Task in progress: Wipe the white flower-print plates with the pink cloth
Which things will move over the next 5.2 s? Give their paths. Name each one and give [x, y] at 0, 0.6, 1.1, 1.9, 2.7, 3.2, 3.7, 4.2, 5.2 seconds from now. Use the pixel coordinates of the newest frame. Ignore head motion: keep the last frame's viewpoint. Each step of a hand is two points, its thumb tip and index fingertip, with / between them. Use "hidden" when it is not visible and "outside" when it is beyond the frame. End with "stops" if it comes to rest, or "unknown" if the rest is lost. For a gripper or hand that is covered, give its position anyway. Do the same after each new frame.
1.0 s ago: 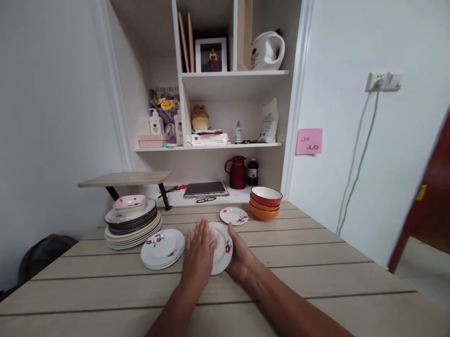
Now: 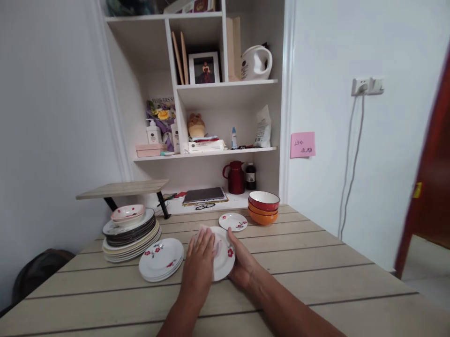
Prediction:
white flower-print plate: [214, 254] [222, 246] [224, 245] [229, 242] [218, 247] [217, 257] [218, 250] [222, 246] [216, 247]
pink cloth: [210, 241] [218, 239] [227, 252] [223, 246] [228, 247] [221, 244] [225, 243] [226, 244] [221, 238]
left hand: [212, 252]/[217, 236] [217, 255]/[227, 238] [226, 265]/[237, 248] [225, 262]/[234, 244] [225, 265]/[231, 249] [219, 256]/[229, 243] [222, 263]/[234, 246] [221, 266]/[234, 248] [220, 257]/[230, 241]
right hand: [227, 229]/[210, 236] [233, 223]/[213, 232] [235, 223]/[217, 234] [239, 221]/[221, 228] [232, 224]/[213, 235] [228, 228]/[210, 239] [231, 227]/[211, 237] [233, 226]/[215, 234] [229, 228]/[213, 234]

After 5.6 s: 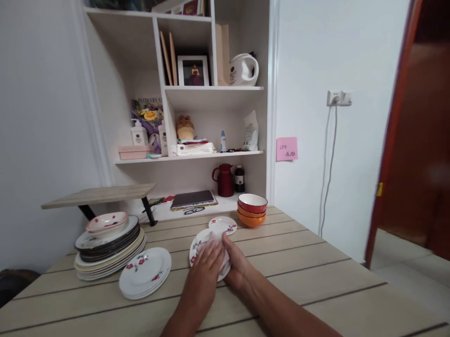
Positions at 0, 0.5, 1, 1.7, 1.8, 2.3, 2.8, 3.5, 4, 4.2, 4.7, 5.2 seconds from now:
white flower-print plate: [210, 255] [208, 251] [209, 249] [210, 249] [210, 249] [210, 248] [217, 244] [212, 250] [204, 263] [207, 262] [213, 246] [209, 244]
pink cloth: [217, 246] [219, 246] [209, 240] [220, 250] [220, 251] [219, 258] [195, 245] [206, 253] [199, 252] [196, 251] [200, 267] [191, 254]
left hand: [213, 264]/[225, 248] [216, 267]/[227, 249] [214, 260]/[222, 245] [220, 268]/[231, 253] [220, 266]/[231, 251] [223, 273]/[232, 256] [205, 259]/[206, 239] [214, 268]/[217, 245] [203, 257]/[206, 236] [197, 255]/[193, 234] [203, 253]/[201, 246] [195, 252]/[192, 244]
right hand: [221, 231]/[204, 240] [223, 230]/[205, 242] [225, 227]/[204, 235] [226, 227]/[206, 240] [226, 227]/[205, 239] [226, 227]/[205, 241] [227, 227]/[209, 233] [222, 230]/[205, 236] [214, 235]/[199, 244] [213, 236]/[201, 245] [221, 229]/[211, 230] [216, 241]/[215, 224]

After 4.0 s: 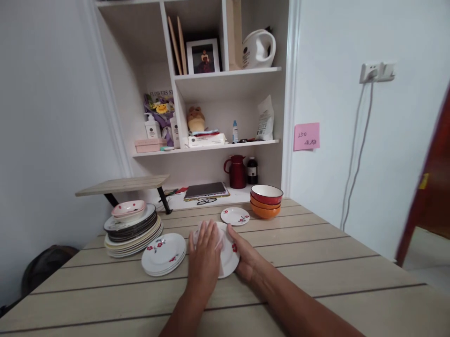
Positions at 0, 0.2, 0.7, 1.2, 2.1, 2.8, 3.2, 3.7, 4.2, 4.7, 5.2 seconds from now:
white flower-print plate: [218, 250] [221, 249] [226, 235] [223, 233] [222, 241] [224, 229] [220, 233] [226, 228] [226, 230] [223, 232] [226, 237]
pink cloth: [212, 240] [210, 239] [214, 253] [205, 241] [205, 239] [204, 238] [210, 241] [215, 247] [213, 247] [205, 244] [212, 244]
left hand: [217, 245]/[219, 225] [211, 242]/[206, 223] [216, 240]/[214, 234] [209, 239]/[206, 232] [209, 234]/[204, 229] [206, 240]/[205, 230] [201, 247]/[207, 232] [219, 239]/[217, 234] [219, 242]/[219, 241] [213, 245]/[210, 241] [214, 248]/[213, 244]
right hand: [227, 224]/[213, 232] [226, 226]/[215, 233] [234, 219]/[224, 220] [229, 230]/[228, 214] [226, 226]/[220, 225] [225, 231]/[233, 208] [220, 235]/[222, 241] [235, 218]/[230, 215] [231, 222]/[229, 215] [226, 233]/[227, 233] [228, 234]/[228, 232]

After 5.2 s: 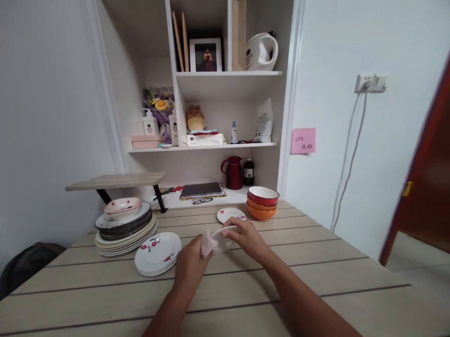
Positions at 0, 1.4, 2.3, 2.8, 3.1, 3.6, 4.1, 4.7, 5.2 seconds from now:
white flower-print plate: [222, 238] [218, 234] [219, 235] [221, 230] [219, 228] [221, 237] [218, 233] [220, 241] [221, 230]
pink cloth: [208, 244] [191, 238] [207, 246] [197, 241] [200, 242] [210, 247] [191, 237] [212, 250] [199, 241]
left hand: [209, 248]/[209, 244] [203, 235]/[198, 231] [205, 245]/[206, 244] [208, 236]/[205, 233] [209, 239]/[207, 238] [201, 247]/[206, 246] [203, 234]/[199, 231] [203, 249]/[206, 249] [208, 238]/[205, 234]
right hand: [224, 234]/[225, 233] [221, 229]/[221, 224] [225, 237]/[226, 240] [227, 225]/[223, 216] [225, 226]/[229, 211] [227, 234]/[223, 237] [221, 232]/[218, 225] [220, 242]/[222, 245] [225, 227]/[221, 221]

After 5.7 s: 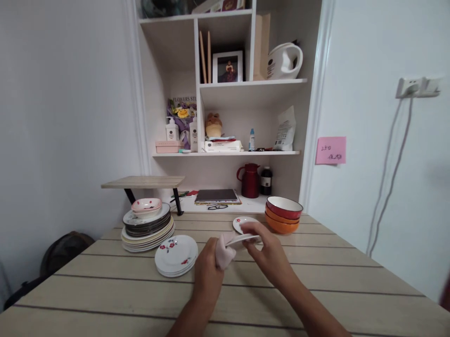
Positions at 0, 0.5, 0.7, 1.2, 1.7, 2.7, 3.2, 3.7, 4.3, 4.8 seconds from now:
white flower-print plate: [239, 241] [242, 243] [242, 238] [239, 239] [235, 248] [236, 237] [238, 248] [230, 252] [233, 240] [236, 246]
pink cloth: [224, 252] [224, 254] [215, 249] [216, 248] [217, 248] [219, 254] [229, 258] [209, 241] [215, 249] [215, 245]
left hand: [222, 256]/[223, 246] [225, 254]/[224, 251] [229, 246]/[224, 240] unknown
right hand: [245, 240]/[242, 228] [248, 243]/[246, 246] [247, 238]/[244, 233] [245, 241]/[240, 226] [240, 243]/[243, 248] [241, 237]/[237, 229] [243, 252]/[239, 247] [236, 245]/[233, 244] [244, 232]/[239, 225] [244, 235]/[237, 234]

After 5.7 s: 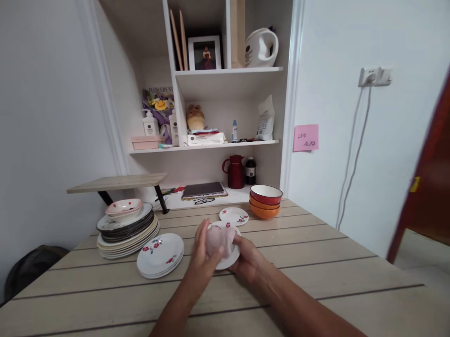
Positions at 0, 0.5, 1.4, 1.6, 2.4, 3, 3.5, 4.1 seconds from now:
white flower-print plate: [222, 245] [218, 255] [220, 236] [212, 245] [207, 259] [210, 250] [220, 238] [225, 237]
pink cloth: [219, 241] [224, 241] [225, 242] [229, 240] [209, 232] [222, 238] [228, 241] [226, 233]
left hand: [218, 250]/[212, 223] [223, 249]/[225, 238] [222, 249]/[228, 240] [223, 248]/[231, 235] [201, 240]/[206, 226] [216, 246]/[223, 231] [220, 250]/[229, 234] [201, 233]/[183, 219]
right hand: [224, 234]/[215, 235] [222, 229]/[211, 236] [232, 220]/[217, 228] [224, 228]/[211, 236] [217, 235]/[201, 243] [224, 226]/[208, 235] [233, 220]/[217, 228] [233, 222]/[221, 223]

